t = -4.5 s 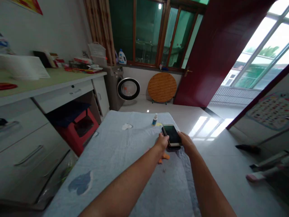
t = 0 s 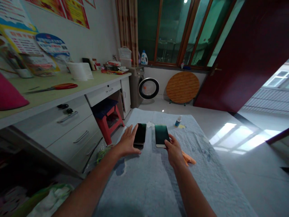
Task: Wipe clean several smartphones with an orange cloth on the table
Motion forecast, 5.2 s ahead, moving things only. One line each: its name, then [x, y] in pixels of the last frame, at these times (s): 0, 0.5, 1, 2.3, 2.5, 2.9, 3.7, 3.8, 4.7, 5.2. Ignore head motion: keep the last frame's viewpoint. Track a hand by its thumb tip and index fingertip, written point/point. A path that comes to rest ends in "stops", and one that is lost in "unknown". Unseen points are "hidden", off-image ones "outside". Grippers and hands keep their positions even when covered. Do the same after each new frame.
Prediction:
gold smartphone: [162, 136] [164, 142] [164, 143] [168, 149] stops
orange cloth: [188, 159] [188, 159] [188, 159] [170, 145] [169, 147] [169, 143] [166, 134] [169, 135] [171, 157] [170, 149]
left hand: [140, 153]/[139, 125] [140, 148]/[138, 128] [145, 146]/[140, 126] [168, 164]/[167, 148] [167, 163]/[167, 148] [167, 163]/[167, 149] [169, 163]/[168, 149] [169, 163]/[168, 149] [168, 162]/[165, 147] [164, 163]/[165, 147]
right hand: [164, 140]/[166, 134] [167, 146]/[169, 139] [168, 149]/[169, 143] [172, 148]/[170, 150] [172, 149]/[168, 147] [171, 144]/[167, 144] [167, 135]/[165, 136] [170, 135]/[168, 136] [172, 157]/[172, 163] [172, 149]/[170, 153]

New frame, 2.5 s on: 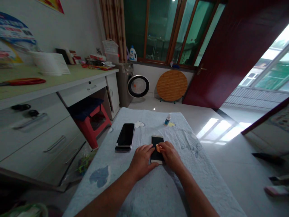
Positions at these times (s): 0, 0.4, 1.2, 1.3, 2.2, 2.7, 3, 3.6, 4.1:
orange cloth: [158, 148] [158, 143] [155, 133] [159, 134] [160, 159] [159, 150] [150, 159] [159, 156] [161, 143]
right hand: [162, 149]/[157, 147] [160, 143]/[156, 144] [156, 135]/[154, 136] [159, 134]/[157, 136] [161, 158]/[161, 164] [161, 149]/[159, 153] [153, 160]/[151, 163] [161, 156]/[161, 161] [163, 144]/[160, 145]

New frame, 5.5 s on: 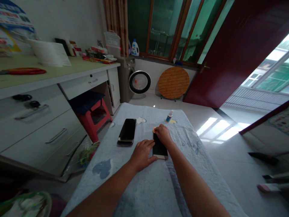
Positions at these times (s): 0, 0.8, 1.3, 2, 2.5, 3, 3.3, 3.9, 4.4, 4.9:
orange cloth: [154, 130] [156, 147] [155, 134] [164, 155] [162, 132] [151, 130] [155, 130] [163, 130] [167, 145] [170, 157]
right hand: [156, 130]/[154, 132] [158, 147]/[157, 150] [157, 134]/[156, 136] [165, 154]/[165, 161] [164, 132]/[162, 133] [152, 130]/[151, 133] [157, 129]/[157, 131] [164, 131]/[163, 132] [169, 145]/[167, 147] [171, 159]/[169, 160]

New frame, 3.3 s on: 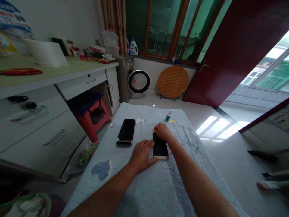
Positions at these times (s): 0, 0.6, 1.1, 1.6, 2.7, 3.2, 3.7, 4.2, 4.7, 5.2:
orange cloth: [154, 130] [162, 130] [167, 145] [170, 157] [152, 130] [158, 130] [155, 152] [161, 133] [151, 131] hidden
left hand: [157, 159]/[155, 144] [158, 159]/[156, 143] [158, 159]/[156, 144] [158, 159]/[156, 143] [157, 159]/[156, 143] [158, 159]/[156, 143] [157, 159]/[154, 142] [157, 158]/[155, 143] [157, 157]/[154, 140] [155, 157]/[151, 136]
right hand: [156, 129]/[156, 131] [163, 130]/[162, 132] [168, 145]/[166, 147] [170, 158]/[169, 159] [155, 130]/[154, 131] [158, 133]/[156, 133] [156, 157]/[153, 158] [162, 134]/[160, 136] [153, 132]/[151, 133] [153, 153]/[151, 153]

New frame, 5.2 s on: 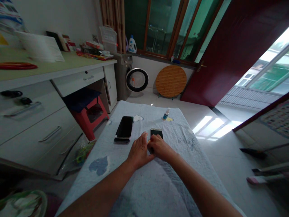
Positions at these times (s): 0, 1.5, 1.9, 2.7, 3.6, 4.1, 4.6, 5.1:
orange cloth: hidden [149, 128] [158, 127] [165, 150] [162, 152] [160, 153] [158, 140] [151, 130]
left hand: [152, 154]/[149, 133] [155, 153]/[156, 145] [156, 153]/[156, 144] [155, 154]/[155, 144] [150, 148]/[156, 144] [149, 149]/[156, 144] [154, 154]/[156, 145] [154, 153]/[154, 144]
right hand: [150, 149]/[148, 149] [149, 128]/[148, 130] [159, 126]/[158, 129] [167, 152]/[164, 153] [153, 154]/[151, 156] [162, 152]/[160, 155] [159, 142]/[157, 144] [152, 132]/[151, 135]

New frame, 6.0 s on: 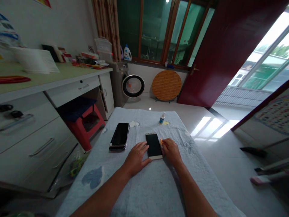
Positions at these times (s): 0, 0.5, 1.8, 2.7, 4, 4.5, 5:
orange cloth: [161, 142] [160, 144] [153, 144] [153, 142] [151, 142] [147, 131] [146, 132]
right hand: [163, 144]/[160, 143] [161, 144]/[159, 144] [155, 147]/[153, 145] [155, 145]/[151, 144] [152, 144]/[149, 144] [147, 132]/[147, 135] [146, 132]/[147, 134]

